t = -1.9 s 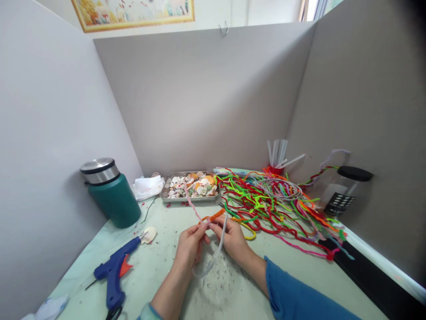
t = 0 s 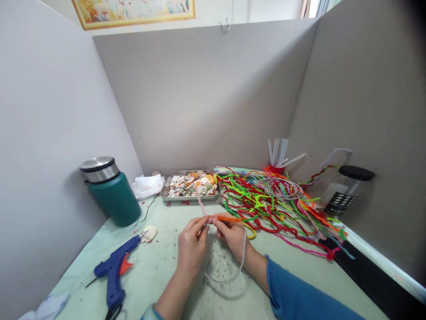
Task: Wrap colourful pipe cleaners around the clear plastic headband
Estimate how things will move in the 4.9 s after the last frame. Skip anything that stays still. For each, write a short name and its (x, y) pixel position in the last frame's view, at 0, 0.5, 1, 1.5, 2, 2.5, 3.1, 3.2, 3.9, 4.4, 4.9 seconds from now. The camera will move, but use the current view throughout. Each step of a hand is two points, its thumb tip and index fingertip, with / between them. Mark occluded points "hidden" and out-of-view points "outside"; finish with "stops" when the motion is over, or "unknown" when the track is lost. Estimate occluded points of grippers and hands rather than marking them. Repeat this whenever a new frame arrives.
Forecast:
clear plastic headband: (228, 280) (215, 271) (202, 267) (221, 275) (219, 276) (221, 278) (221, 281) (222, 285) (227, 288) (228, 279) (223, 275)
pink pipe cleaner: (204, 212) (202, 218) (220, 214) (212, 218) (215, 220) (208, 211) (196, 216) (196, 216) (199, 216) (201, 210) (207, 218)
orange pipe cleaner: (228, 220) (213, 210) (208, 208) (221, 215) (221, 216) (225, 219) (224, 221) (225, 221) (227, 222) (231, 221) (226, 217)
left hand: (207, 225)/(212, 218) (202, 219)/(204, 219) (205, 220)/(207, 221) (207, 222)/(209, 222) (206, 224)/(208, 221) (210, 225)/(214, 227) (207, 223)/(208, 235) (207, 222)/(207, 234) (206, 222)/(207, 230) (208, 225)/(209, 218) (203, 220)/(204, 218)

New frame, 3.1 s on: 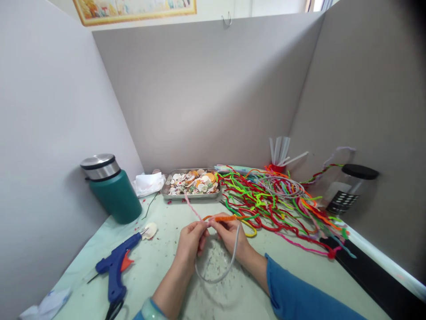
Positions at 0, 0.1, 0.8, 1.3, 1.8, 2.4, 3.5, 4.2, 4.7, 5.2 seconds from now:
clear plastic headband: (221, 278) (222, 282) (227, 286) (228, 277) (224, 272) (211, 267) (226, 281) (228, 283) (226, 288) (231, 277)
pink pipe cleaner: (197, 213) (197, 213) (199, 214) (202, 208) (207, 216) (214, 218) (217, 241) (211, 220) (202, 215) (203, 211)
orange pipe cleaner: (225, 219) (226, 219) (228, 220) (232, 219) (227, 215) (213, 206) (231, 222) (231, 222) (230, 222) (233, 220)
left hand: (207, 221)/(208, 233) (207, 220)/(208, 232) (207, 220)/(208, 228) (208, 223)/(210, 216) (203, 218)/(205, 216) (204, 216)/(207, 219) (211, 222)/(212, 220) (211, 223)/(212, 227) (208, 219)/(208, 234) (207, 221)/(207, 219)

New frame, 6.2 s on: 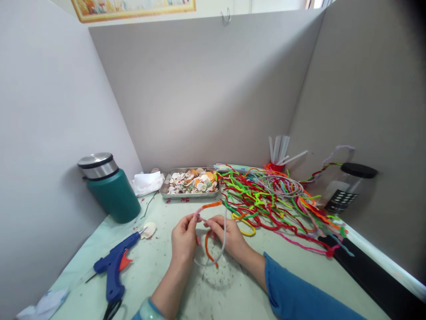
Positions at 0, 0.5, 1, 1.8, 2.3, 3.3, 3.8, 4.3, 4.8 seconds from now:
clear plastic headband: (213, 262) (216, 270) (222, 276) (222, 277) (225, 283) (228, 275) (229, 276) (225, 279) (215, 273)
pink pipe cleaner: (200, 214) (203, 216) (208, 219) (208, 239) (198, 234) (200, 217) (200, 212) (210, 218) (205, 216)
orange pipe cleaner: (208, 233) (219, 240) stops
left hand: (198, 215)/(200, 214) (201, 215)/(202, 211) (206, 221)/(208, 217) (205, 222)/(208, 218) (210, 223)/(213, 224) (205, 217)/(208, 221) (208, 224)/(211, 216) (206, 221)/(210, 219) (205, 216)/(207, 218)
right hand: (209, 221)/(205, 228) (208, 225)/(207, 225) (209, 227)/(203, 230) (210, 222)/(209, 223) (214, 218)/(210, 221) (216, 214)/(213, 218) (216, 213)/(212, 218) (212, 218)/(209, 216) (209, 224)/(204, 220)

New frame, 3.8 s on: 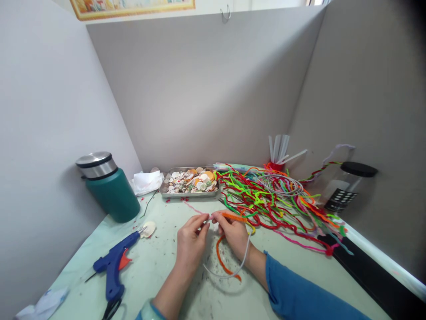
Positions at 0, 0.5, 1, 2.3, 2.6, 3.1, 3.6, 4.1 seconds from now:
clear plastic headband: (229, 276) (225, 278) (215, 272) (209, 274) (214, 283) (225, 284) (221, 287) (225, 278)
pink pipe cleaner: (200, 212) (210, 217) (205, 215) (204, 234) (201, 234) (199, 221) (200, 214) (204, 214)
left hand: (208, 224)/(211, 216) (206, 220)/(210, 218) (205, 215)/(207, 217) (209, 220)/(212, 224) (212, 223)/(213, 225) (208, 219)/(210, 233) (206, 218)/(204, 234) (206, 220)/(207, 219)
right hand: (216, 213)/(212, 217) (212, 217)/(209, 215) (209, 223)/(204, 219) (210, 222)/(207, 220) (211, 223)/(210, 221) (211, 221)/(211, 218) (209, 223)/(209, 223) (211, 218)/(211, 219)

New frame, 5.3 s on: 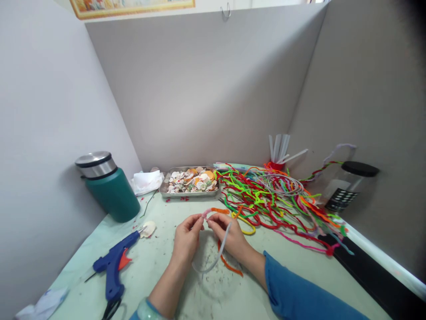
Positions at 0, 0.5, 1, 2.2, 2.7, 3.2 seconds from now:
clear plastic headband: (212, 268) (217, 271) (225, 288) (225, 287) (228, 278) (228, 280)
pink pipe cleaner: (206, 214) (209, 223) (216, 237) (206, 221) (208, 216) (213, 220)
left hand: (205, 216)/(206, 218) (207, 218)/(208, 223) (212, 229)/(210, 229) (207, 219)/(208, 231) (209, 224)/(210, 217) (206, 223)/(211, 220)
right hand: (210, 222)/(207, 225) (211, 220)/(208, 222) (211, 220)/(209, 224) (211, 220)/(210, 224) (216, 214)/(214, 220) (215, 214)/(214, 220)

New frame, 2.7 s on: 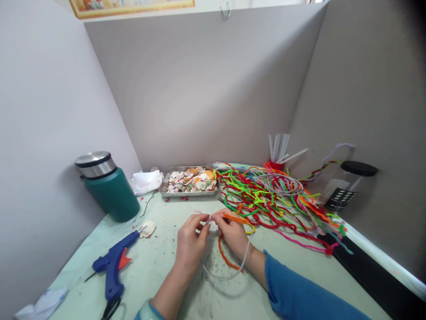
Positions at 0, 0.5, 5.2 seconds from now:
clear plastic headband: (228, 277) (228, 279) (218, 283)
pink pipe cleaner: (208, 216) (212, 220) (201, 235)
orange pipe cleaner: (221, 240) (221, 240) (224, 227)
left hand: (208, 223)/(210, 217) (206, 223)/(211, 220) (205, 223)/(206, 229)

